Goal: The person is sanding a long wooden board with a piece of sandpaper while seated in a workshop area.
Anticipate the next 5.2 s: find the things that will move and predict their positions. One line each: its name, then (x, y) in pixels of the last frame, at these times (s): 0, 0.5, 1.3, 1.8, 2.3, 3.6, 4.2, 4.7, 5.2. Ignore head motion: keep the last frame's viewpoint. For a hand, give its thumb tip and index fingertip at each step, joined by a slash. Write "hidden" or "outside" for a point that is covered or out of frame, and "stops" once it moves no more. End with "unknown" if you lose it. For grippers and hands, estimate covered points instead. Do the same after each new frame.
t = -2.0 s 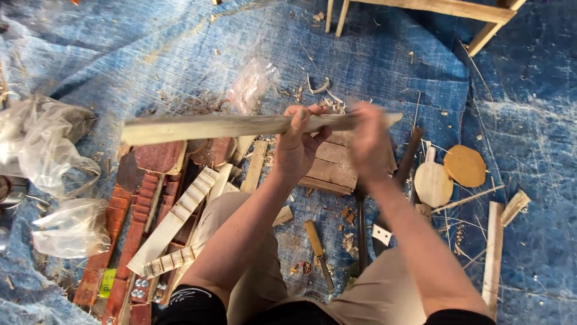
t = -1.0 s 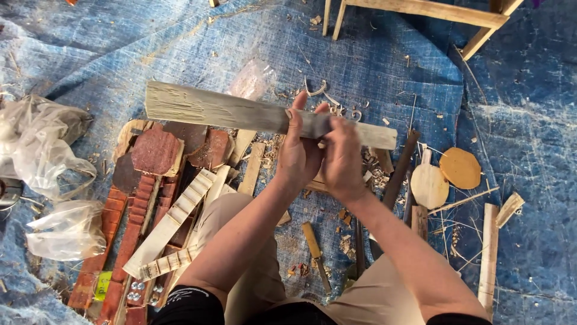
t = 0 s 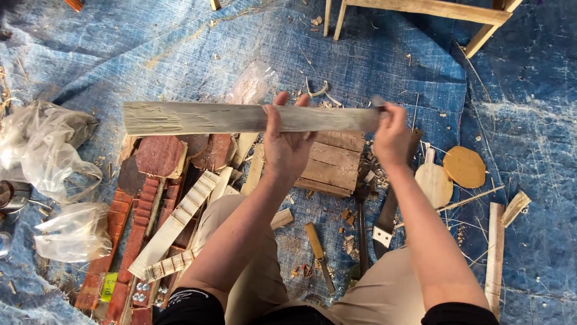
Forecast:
long pale wooden board: (255, 118) (269, 120) (253, 120) (273, 118) (265, 86) (363, 138) (290, 136) (286, 137) (311, 136)
dark red sandpaper piece: (378, 108) (330, 125) (360, 115) (316, 131) (369, 131) (364, 164) (411, 108) (385, 102) (363, 111)
left hand: (265, 109)/(283, 96) (273, 111)/(292, 98) (265, 111)/(285, 98) (277, 111)/(298, 101) (296, 101)/(305, 98) (341, 136)/(355, 121) (298, 126)/(302, 110) (288, 126)/(295, 111) (304, 129)/(312, 115)
right hand: (384, 113)/(382, 112) (327, 136)/(327, 133) (365, 122)/(362, 119) (313, 146)/(310, 140) (377, 120)/(378, 117) (365, 136)/(366, 146) (394, 116)/(416, 105) (387, 116)/(378, 109) (363, 132)/(356, 121)

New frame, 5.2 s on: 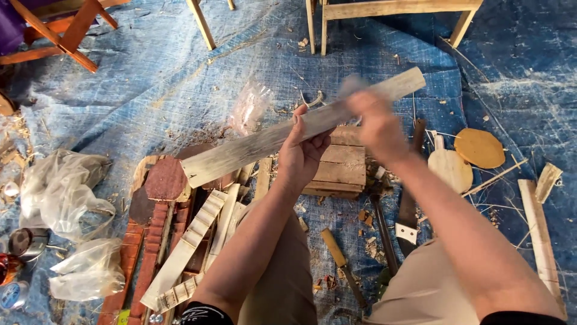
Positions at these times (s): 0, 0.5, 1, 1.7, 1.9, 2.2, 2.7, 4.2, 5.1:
long pale wooden board: (305, 125) (311, 132) (323, 132) (329, 131) (326, 128) (330, 127) (325, 125) (314, 128) (318, 126)
dark red sandpaper piece: (352, 92) (344, 114) (424, 91) (419, 82) (329, 122) (400, 80) (326, 126) (322, 118) (326, 108)
left hand: (297, 118)/(304, 107) (311, 118)/(318, 107) (322, 121)/(329, 112) (307, 119)/(325, 113) (303, 116)/(321, 110) (299, 120)/(320, 114) (297, 119)/(317, 110) (299, 118)/(322, 107) (291, 117)/(320, 104)
right hand: (356, 114)/(346, 104) (359, 127)/(345, 122) (422, 105)/(411, 102) (415, 103)/(406, 98) (337, 139)/(326, 132) (397, 97)/(386, 94) (330, 149)/(319, 139) (324, 137)/(312, 134) (337, 129)/(326, 123)

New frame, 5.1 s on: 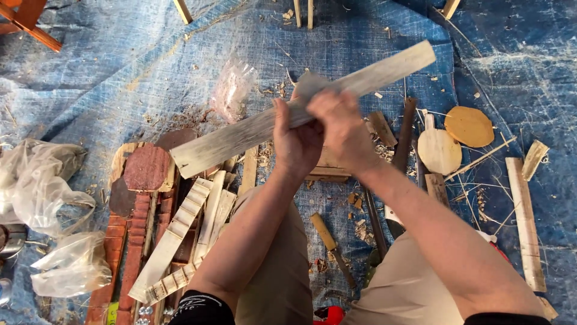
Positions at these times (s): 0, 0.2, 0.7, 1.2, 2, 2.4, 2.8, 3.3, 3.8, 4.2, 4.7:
long pale wooden board: (303, 108) (303, 112) (301, 108) (304, 110) (288, 110) (286, 110) (286, 103) (282, 110) (284, 113) (286, 108) (282, 112)
dark red sandpaper piece: (311, 89) (400, 50) (304, 97) (443, 57) (350, 66) (326, 77) (354, 54) (295, 99) (404, 56) (285, 107) (403, 60)
left hand: (273, 99)/(304, 85) (276, 102)/(305, 86) (277, 98)/(304, 84) (276, 100)/(306, 88) (258, 102)/(286, 87) (255, 102)/(282, 87) (251, 100)/(281, 86) (255, 102)/(282, 88) (258, 102)/(286, 87) (258, 102)/(285, 88) (268, 99)/(297, 86)
right hand: (323, 112)/(311, 106) (389, 68)/(380, 66) (304, 127)/(295, 117) (446, 70)/(439, 58) (362, 79)/(351, 78) (334, 96)/(324, 97) (362, 74)/(347, 58) (306, 120)/(294, 116) (407, 79)/(397, 63) (298, 136)/(284, 121) (405, 82)/(393, 67)

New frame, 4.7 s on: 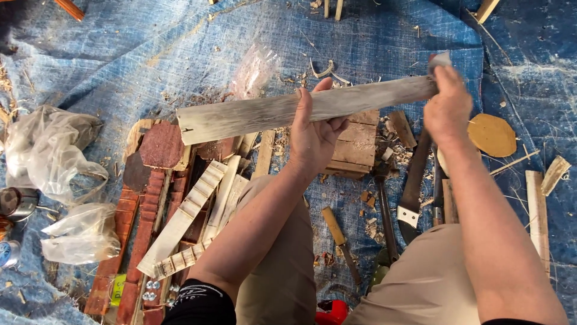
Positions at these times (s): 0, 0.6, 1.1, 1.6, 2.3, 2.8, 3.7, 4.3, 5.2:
dark red sandpaper piece: (439, 64) (384, 60) (341, 92) (444, 49) (345, 75) (398, 64) (377, 66) (446, 45) (435, 54)
left hand: (301, 91)/(331, 81) (288, 90)/(317, 79) (295, 93)/(320, 81) (285, 93)/(315, 78) (284, 91)/(312, 77) (294, 90)/(322, 79) (287, 89)/(312, 75) (279, 90)/(312, 76) (293, 89)/(323, 76)
right hand: (439, 87)/(427, 70) (393, 81)/(379, 71) (355, 117)/(340, 102) (440, 76)/(429, 61) (363, 109)/(340, 92) (399, 88)/(385, 79) (378, 93)/(367, 82) (443, 70)/(437, 56) (430, 79)/(425, 60)

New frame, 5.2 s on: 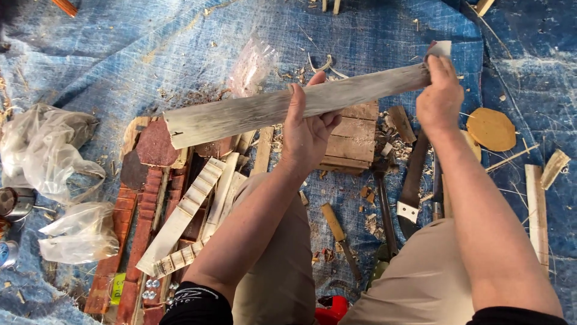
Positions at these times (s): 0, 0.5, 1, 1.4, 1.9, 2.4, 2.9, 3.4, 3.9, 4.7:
long pale wooden board: (305, 101) (311, 100) (308, 99) (315, 97) (310, 98) (317, 95) (313, 101) (317, 101) (321, 94) (317, 99)
dark red sandpaper piece: (438, 51) (340, 78) (437, 55) (336, 77) (421, 54) (410, 41) (336, 84) (454, 49) (333, 73) (322, 77)
left hand: (294, 89)/(324, 75) (293, 86)/(322, 73) (293, 88)/(325, 76) (282, 85)/(317, 74) (289, 88)/(321, 75) (279, 89)/(309, 78) (285, 89)/(312, 79) (295, 87)/(327, 77) stops
right hand: (433, 77)/(427, 57) (354, 106)/(337, 98) (423, 75)/(410, 69) (343, 115)/(327, 98) (419, 83)/(405, 66) (409, 68)/(396, 59) (337, 113)/(320, 104) (452, 78)/(446, 51) (349, 106)/(329, 92) (340, 108)/(324, 95)

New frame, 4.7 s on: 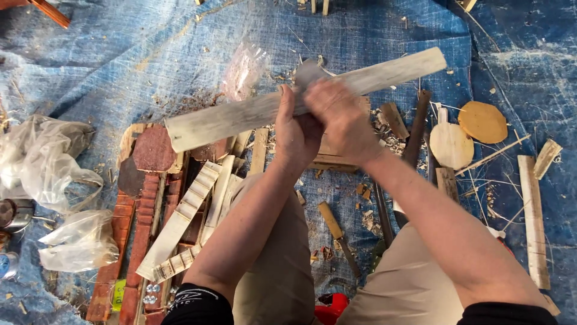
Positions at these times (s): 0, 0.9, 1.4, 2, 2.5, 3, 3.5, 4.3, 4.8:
long pale wooden board: (306, 97) (299, 95) (289, 95) (293, 95) (290, 95) (273, 95) (319, 86) (378, 69) (372, 73)
dark red sandpaper piece: (309, 76) (320, 71) (351, 57) (427, 37) (342, 55) (387, 93) (323, 149) (361, 79) (345, 83)
left hand: (279, 87)/(313, 75) (264, 87)/(298, 74) (266, 86)/(295, 74) (264, 86)/(296, 76) (267, 85)/(297, 72) (268, 77)/(298, 70) (330, 89)/(343, 107) (374, 135)/(367, 122) (344, 99)/(387, 97)
right hand: (328, 105)/(312, 93) (331, 104)/(315, 88) (350, 86)/(337, 78) (421, 62)/(412, 46) (343, 83)/(330, 71) (413, 96)/(396, 67) (336, 143)/(313, 128) (373, 88)/(385, 80) (359, 96)/(370, 90)

